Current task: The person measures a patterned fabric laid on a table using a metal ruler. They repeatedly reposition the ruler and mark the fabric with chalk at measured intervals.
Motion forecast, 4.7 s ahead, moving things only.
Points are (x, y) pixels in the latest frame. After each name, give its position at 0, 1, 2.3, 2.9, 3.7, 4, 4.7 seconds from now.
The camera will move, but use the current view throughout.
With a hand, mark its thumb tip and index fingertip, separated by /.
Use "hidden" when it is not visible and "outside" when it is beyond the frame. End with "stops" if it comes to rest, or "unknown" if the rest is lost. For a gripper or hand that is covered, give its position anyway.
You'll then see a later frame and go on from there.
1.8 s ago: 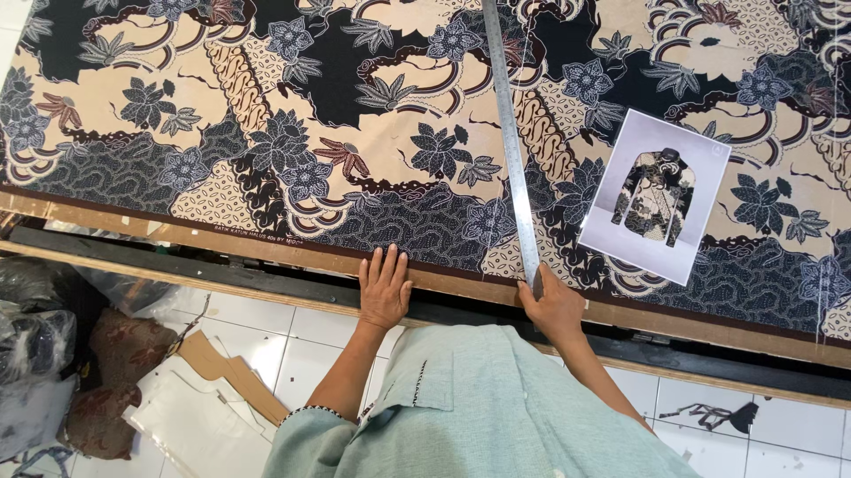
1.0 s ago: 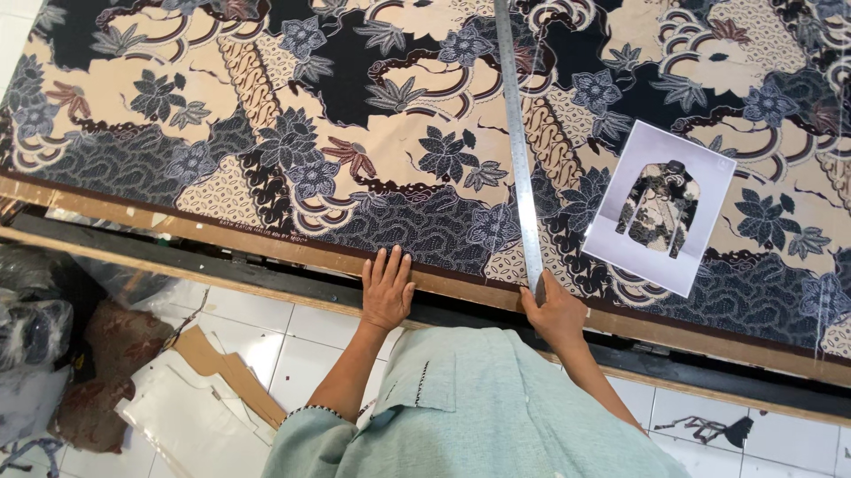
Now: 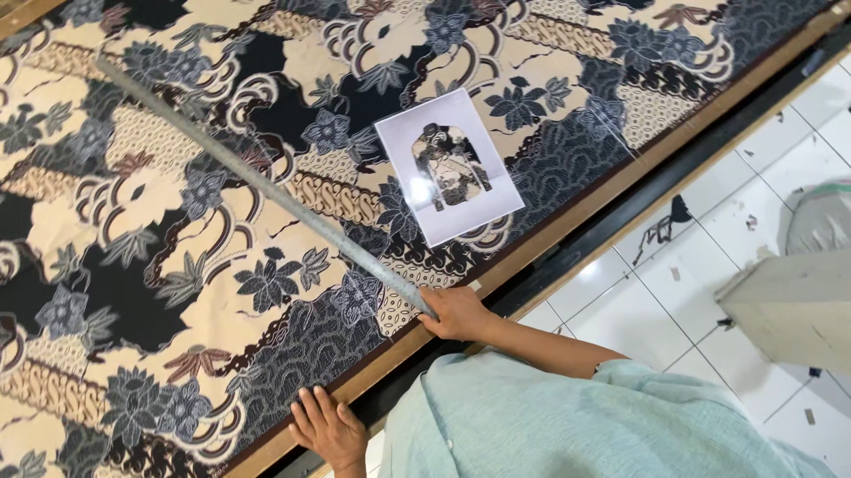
long metal ruler: (269, 189) (270, 193) (304, 259) (216, 339) (158, 383) (146, 387) (74, 367)
left hand: (340, 403)/(317, 388) (342, 405)/(318, 390) outside outside outside outside outside
right hand: (421, 319)/(423, 290) (420, 327)/(422, 293) (383, 373)/(386, 346) (289, 439)/(299, 411) outside/(229, 452) outside/(213, 466) outside/(165, 451)

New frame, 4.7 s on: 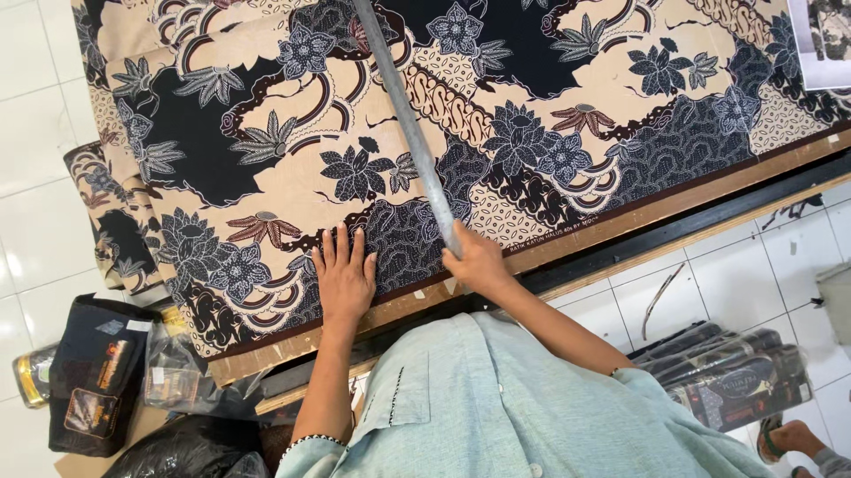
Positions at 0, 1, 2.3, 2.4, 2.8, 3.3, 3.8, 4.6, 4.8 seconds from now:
long metal ruler: (406, 117) (449, 100) (487, 99) (489, 99) (502, 84) (458, 164) (398, 10) (384, 157) (395, 147)
left hand: (373, 255)/(360, 229) (376, 250)/(364, 227) outside outside (330, 25)/(311, 3) (311, 243)/(288, 223) (337, 273)/(311, 253) stops
right hand: (445, 252)/(457, 221) (497, 259)/(512, 233) (567, 284)/(584, 262) (567, 283)/(582, 262) (585, 290)/(597, 266) (610, 316)/(614, 285) (537, 136)/(524, 114) (581, 296)/(571, 264) (582, 285)/(570, 253)

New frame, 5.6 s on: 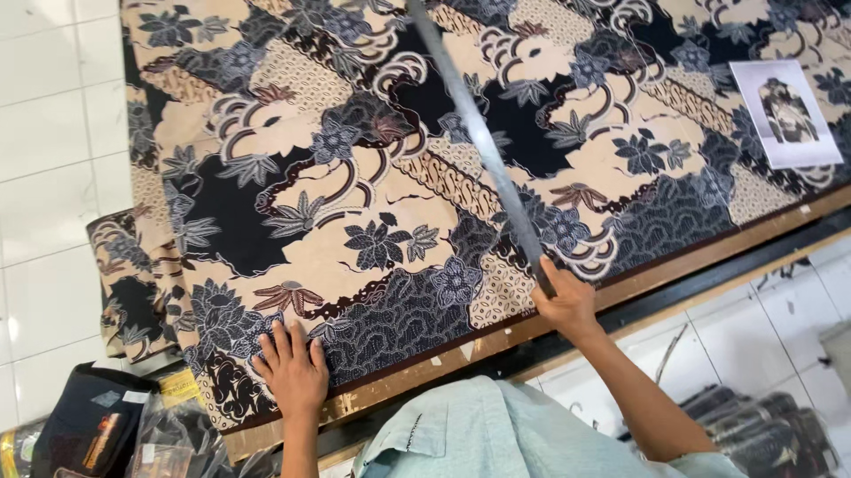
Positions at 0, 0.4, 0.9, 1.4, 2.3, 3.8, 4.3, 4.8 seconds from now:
long metal ruler: (479, 135) (489, 146) (357, 167) (407, 210) (413, 219) (394, 184) (391, 199) (401, 229)
left hand: (316, 341)/(294, 321) (311, 340)/(290, 320) (309, 348)/(291, 323) (310, 350)/(291, 329) (306, 359)/(287, 338) (353, 102)/(348, 86) (343, 106)/(335, 89) (388, 219)/(379, 193)
right hand: (536, 284)/(543, 254) (507, 306)/(515, 284) (398, 294)/(403, 267) (419, 288)/(427, 262) (428, 297)/(440, 274) (468, 379)/(475, 351) (476, 387)/(480, 360) (475, 379)/(479, 352)

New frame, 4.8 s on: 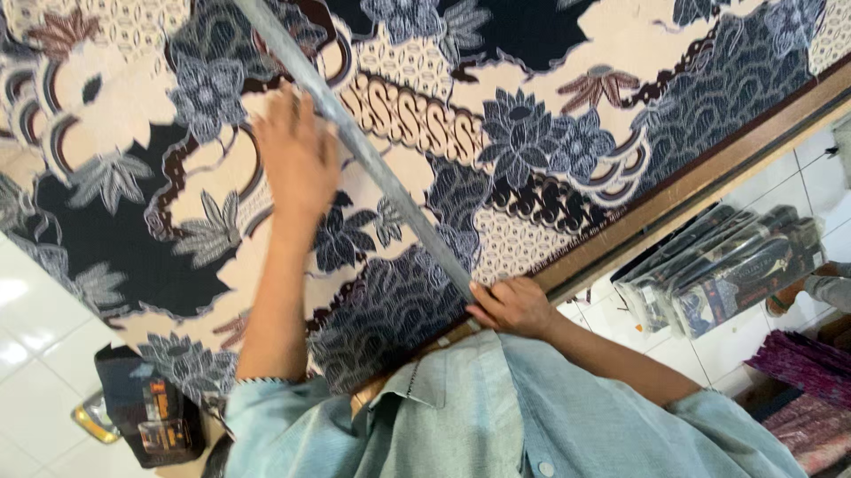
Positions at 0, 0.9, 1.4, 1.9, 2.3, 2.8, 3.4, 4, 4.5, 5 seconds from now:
long metal ruler: (354, 139) (396, 186) (393, 189) (392, 181) (381, 164) (358, 142) (348, 131) (299, 78) (312, 118) (323, 122)
left hand: (329, 137)/(305, 99) (400, 196)/(371, 159) (396, 195)/(365, 159) (396, 191)/(367, 153) (394, 187)/(366, 149) (390, 189)/(364, 150) (389, 192)/(365, 152) (381, 195)/(354, 156) stops
right hand: (471, 311)/(473, 286) (473, 314)/(477, 293) (468, 317)/(471, 292) (464, 313)/(469, 287) (461, 313)/(465, 288) (455, 318)/(461, 292) (455, 320)/(461, 297) (453, 319)/(460, 294) (448, 323)/(451, 299) (445, 323)/(450, 298)

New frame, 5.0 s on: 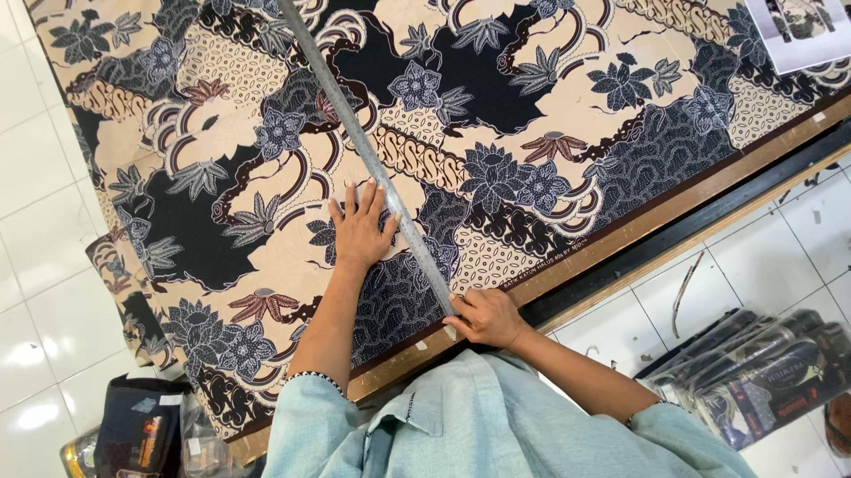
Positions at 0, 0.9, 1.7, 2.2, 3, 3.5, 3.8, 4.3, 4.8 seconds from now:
long metal ruler: (363, 146) (405, 207) (412, 214) (409, 211) (408, 183) (403, 124) (403, 131) (395, 159) (395, 213)
left hand: (396, 217)/(379, 187) (402, 216)/(387, 187) (404, 209)/(388, 180) (403, 207)/(386, 179) (412, 206)/(395, 176) (421, 208)/(404, 178) (420, 210)/(403, 180) (407, 209)/(387, 179) (394, 217)/(377, 188)
right hand: (446, 322)/(450, 298) (453, 320)/(460, 298) (459, 314)/(465, 306) (456, 314)/(463, 303) (464, 312)/(472, 304) (478, 316)/(491, 312) (477, 319)/(490, 314) (471, 312)/(478, 311) (451, 319)/(457, 312)

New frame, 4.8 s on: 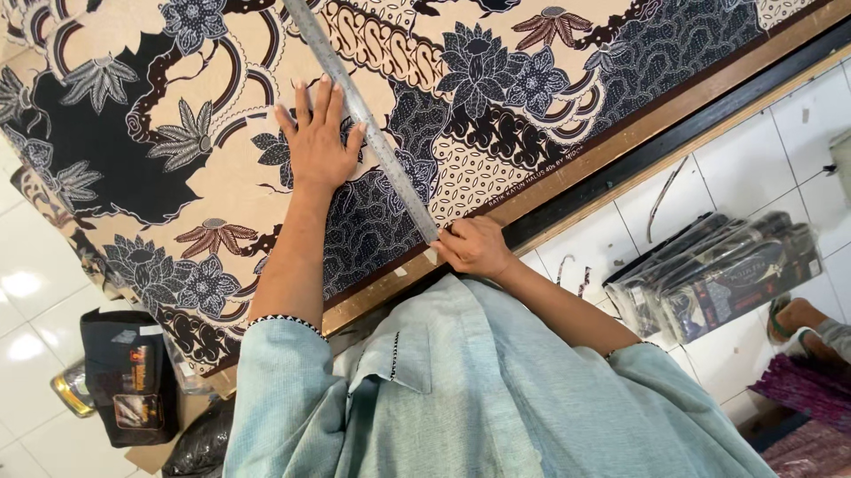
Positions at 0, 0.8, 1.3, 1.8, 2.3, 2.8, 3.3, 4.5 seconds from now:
long metal ruler: (362, 119) (342, 86) (322, 53) outside outside (309, 34) (318, 35) (369, 99)
left hand: (362, 125)/(336, 86) (362, 127)/(338, 87) (359, 125)/(334, 86) (360, 122)/(334, 84) (358, 124)/(333, 84) (364, 125)/(339, 79) (376, 138)/(342, 77) (386, 138)/(355, 73)
right hand: (434, 246)/(441, 237) (432, 247)/(439, 238) (432, 245)/(439, 238) (432, 242)/(444, 235) (433, 243)/(444, 237) (436, 239)/(440, 231) (448, 239)/(452, 226) (436, 171)/(438, 165)

